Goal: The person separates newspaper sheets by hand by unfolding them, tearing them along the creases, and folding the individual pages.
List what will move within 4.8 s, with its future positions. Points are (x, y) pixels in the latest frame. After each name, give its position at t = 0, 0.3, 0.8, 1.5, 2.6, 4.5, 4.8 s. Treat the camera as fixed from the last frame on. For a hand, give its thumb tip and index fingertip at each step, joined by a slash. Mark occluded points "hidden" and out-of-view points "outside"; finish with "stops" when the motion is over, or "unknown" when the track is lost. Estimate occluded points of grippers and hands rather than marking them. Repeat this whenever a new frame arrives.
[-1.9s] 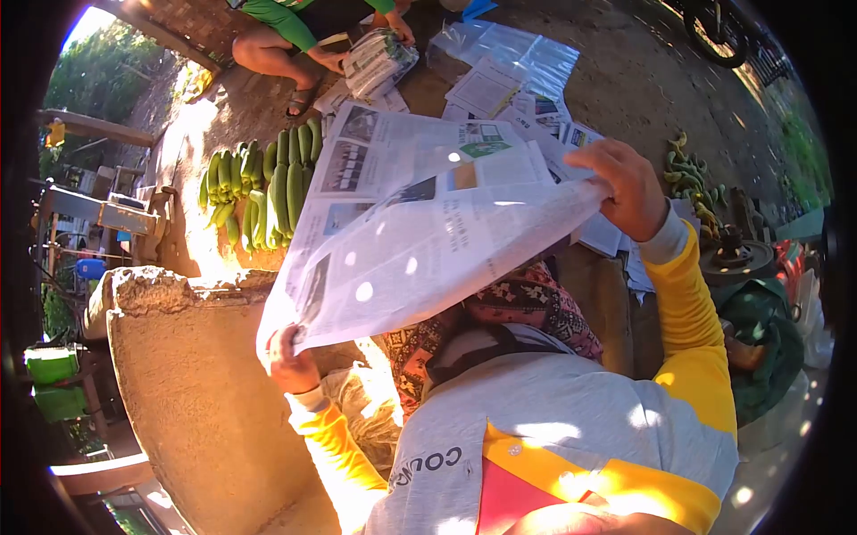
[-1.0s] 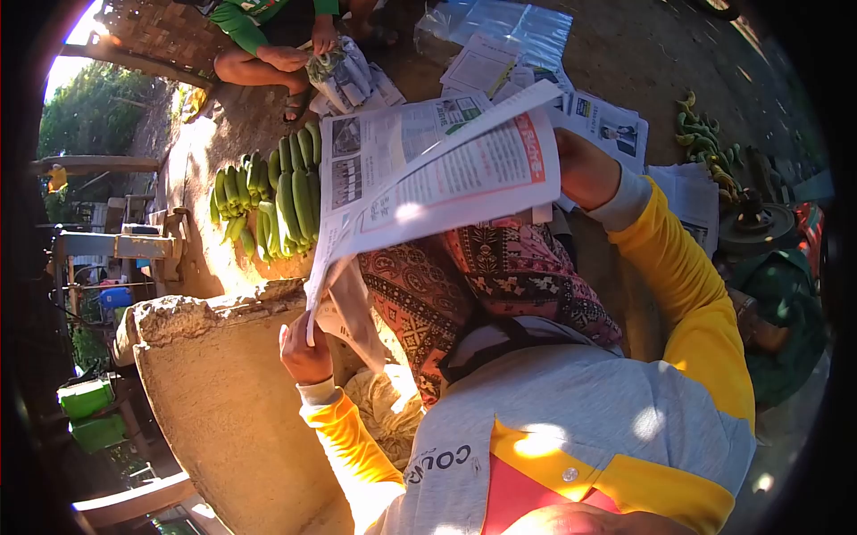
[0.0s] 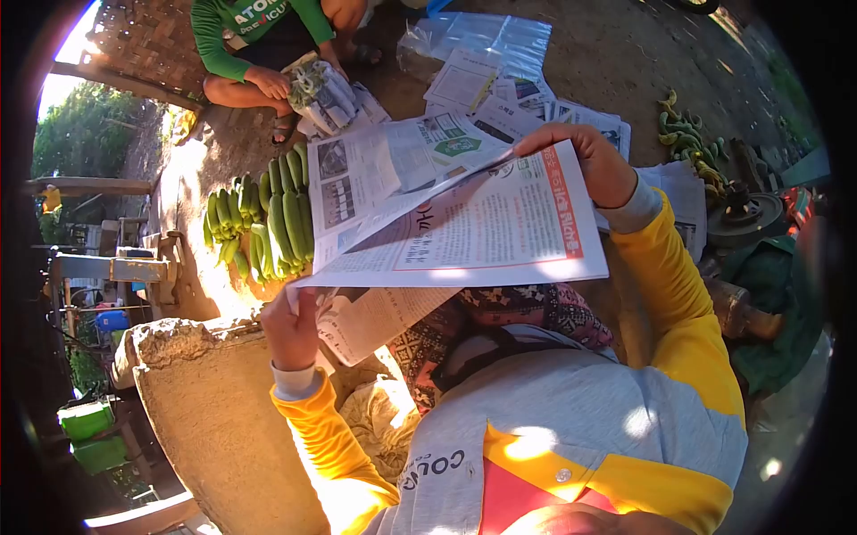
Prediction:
large printed newspaper: (442, 207) (400, 202) (434, 252) (442, 243) (455, 231) (293, 180) (340, 117)
left hand: (310, 286)/(309, 281) (274, 261)/(278, 263) (330, 349)/(331, 339) (337, 351)/(338, 338) (323, 305)/(317, 304) (110, 285)/(111, 278) (128, 316)/(126, 308)
right hand: (537, 169)/(518, 147) (539, 144)/(519, 126) (643, 240)/(605, 236) (532, 220)/(525, 212) (618, 253)/(607, 246) unknown

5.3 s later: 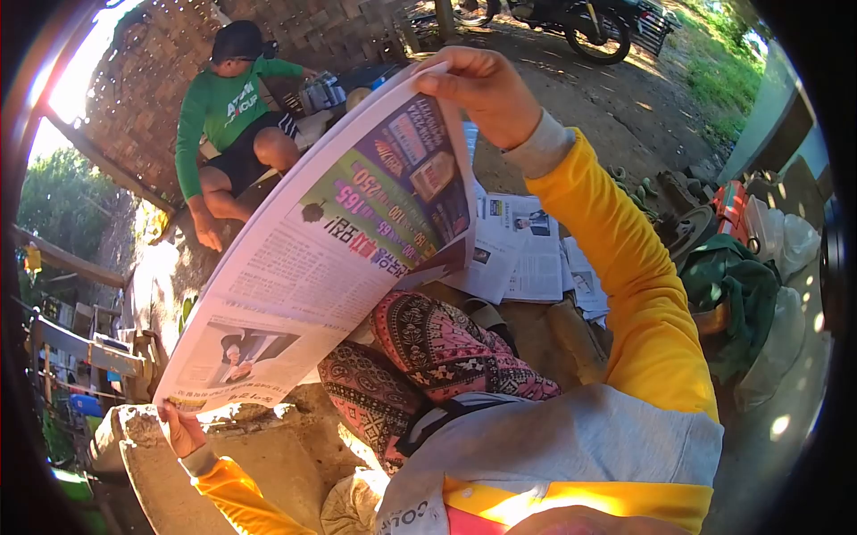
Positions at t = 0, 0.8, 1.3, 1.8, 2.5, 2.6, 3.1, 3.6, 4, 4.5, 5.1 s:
large printed newspaper: (335, 261) (283, 328) (282, 329) (266, 307) (288, 282) (292, 271) (311, 275) (320, 290) (290, 263) (353, 289) (343, 397)
left hand: (165, 409)/(162, 393) (167, 414)/(164, 396) (167, 409)/(158, 388) (126, 377)/(121, 357) (130, 378)/(128, 362) (136, 382)/(134, 367) (141, 395)/(142, 381) (155, 420)/(151, 405) (88, 280)/(88, 272) (284, 437)/(278, 438) outside
right hand: (425, 86)/(410, 80) (498, 74)/(500, 59) (484, 79)/(481, 57) (452, 42)/(436, 16) (411, 50)/(409, 56) (425, 54)/(420, 57) (459, 69)/(458, 70) (515, 100)/(502, 97) (392, 57)/(396, 57) (539, 249)/(546, 245) (611, 262)/(608, 257)

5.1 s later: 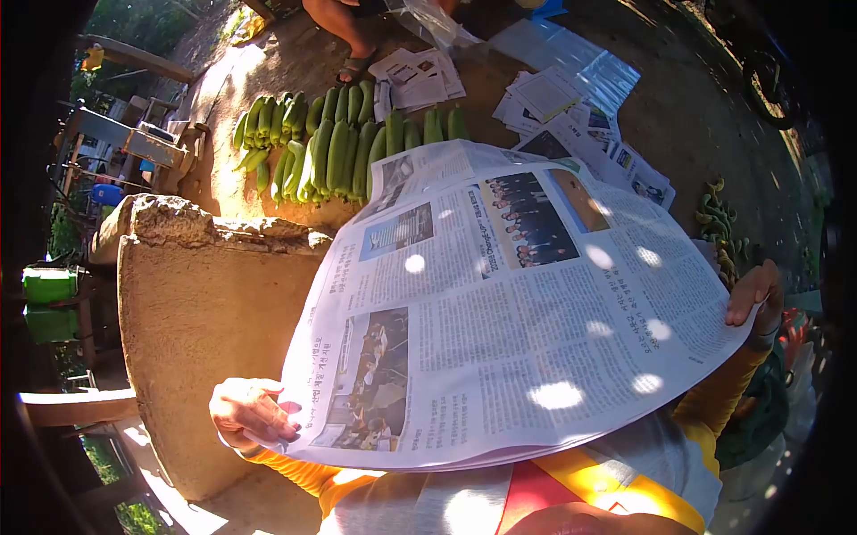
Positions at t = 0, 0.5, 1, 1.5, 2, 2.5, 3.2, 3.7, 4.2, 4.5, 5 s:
large printed newspaper: (495, 274) (502, 290) (523, 297) (527, 285) (498, 278) (463, 102) (480, 154) (499, 221) (496, 212) (504, 238) (499, 251)
left hand: (271, 435)/(273, 435) (274, 442)/(274, 441) (223, 418)/(215, 421) (336, 295)/(330, 284) (315, 277)/(310, 259) (244, 194)/(255, 172) (316, 266)/(321, 256) (353, 333)/(357, 328) (333, 308)/(341, 304) (347, 348)/(353, 344) (345, 379)/(347, 380)
right hand: (766, 302)/(759, 295) (656, 257)/(678, 222) (670, 286)/(663, 256) (676, 284)/(668, 258) (677, 231)/(669, 218) (676, 126)/(662, 117) (663, 169)/(653, 159) (647, 270)/(643, 266) (668, 227)/(668, 219) (666, 262)/(674, 227) (682, 280)/(677, 271)

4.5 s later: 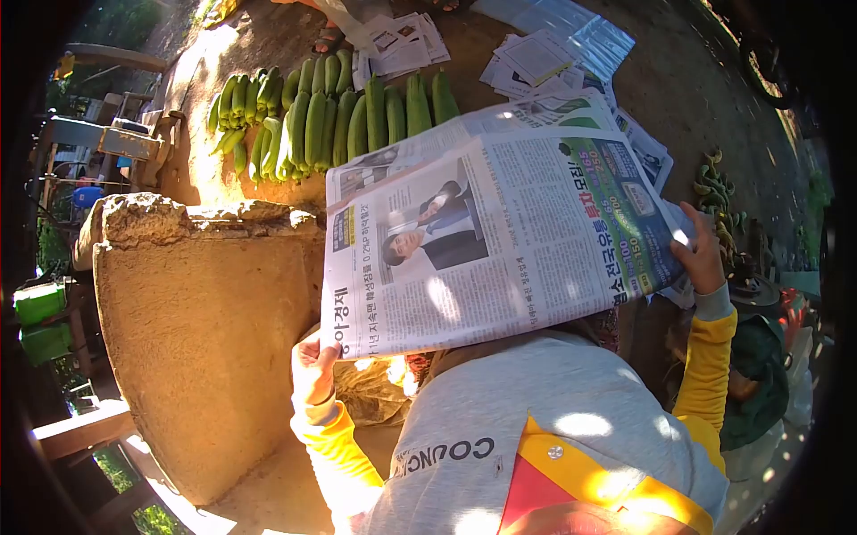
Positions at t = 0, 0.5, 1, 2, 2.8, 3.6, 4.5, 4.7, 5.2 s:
large printed newspaper: (502, 214) (497, 230) (506, 234) (496, 226) (482, 245) (432, 63) (496, 188) (493, 202) (493, 214)
left hand: (333, 343)/(340, 338) (334, 376)/(337, 377) (333, 375)/(337, 372) (316, 320)/(304, 307) (326, 252)/(330, 230) (261, 93)/(257, 100) (338, 278)/(312, 258) (343, 292)/(317, 270) (345, 287)/(321, 265)
right hand: (676, 241)/(684, 203) (694, 262)/(689, 252) (677, 189)/(673, 159) (639, 177)/(634, 154) (650, 162)/(641, 136) (615, 35)/(603, 35) (675, 202)/(662, 204) (669, 226)/(658, 229) (666, 211)/(647, 211)

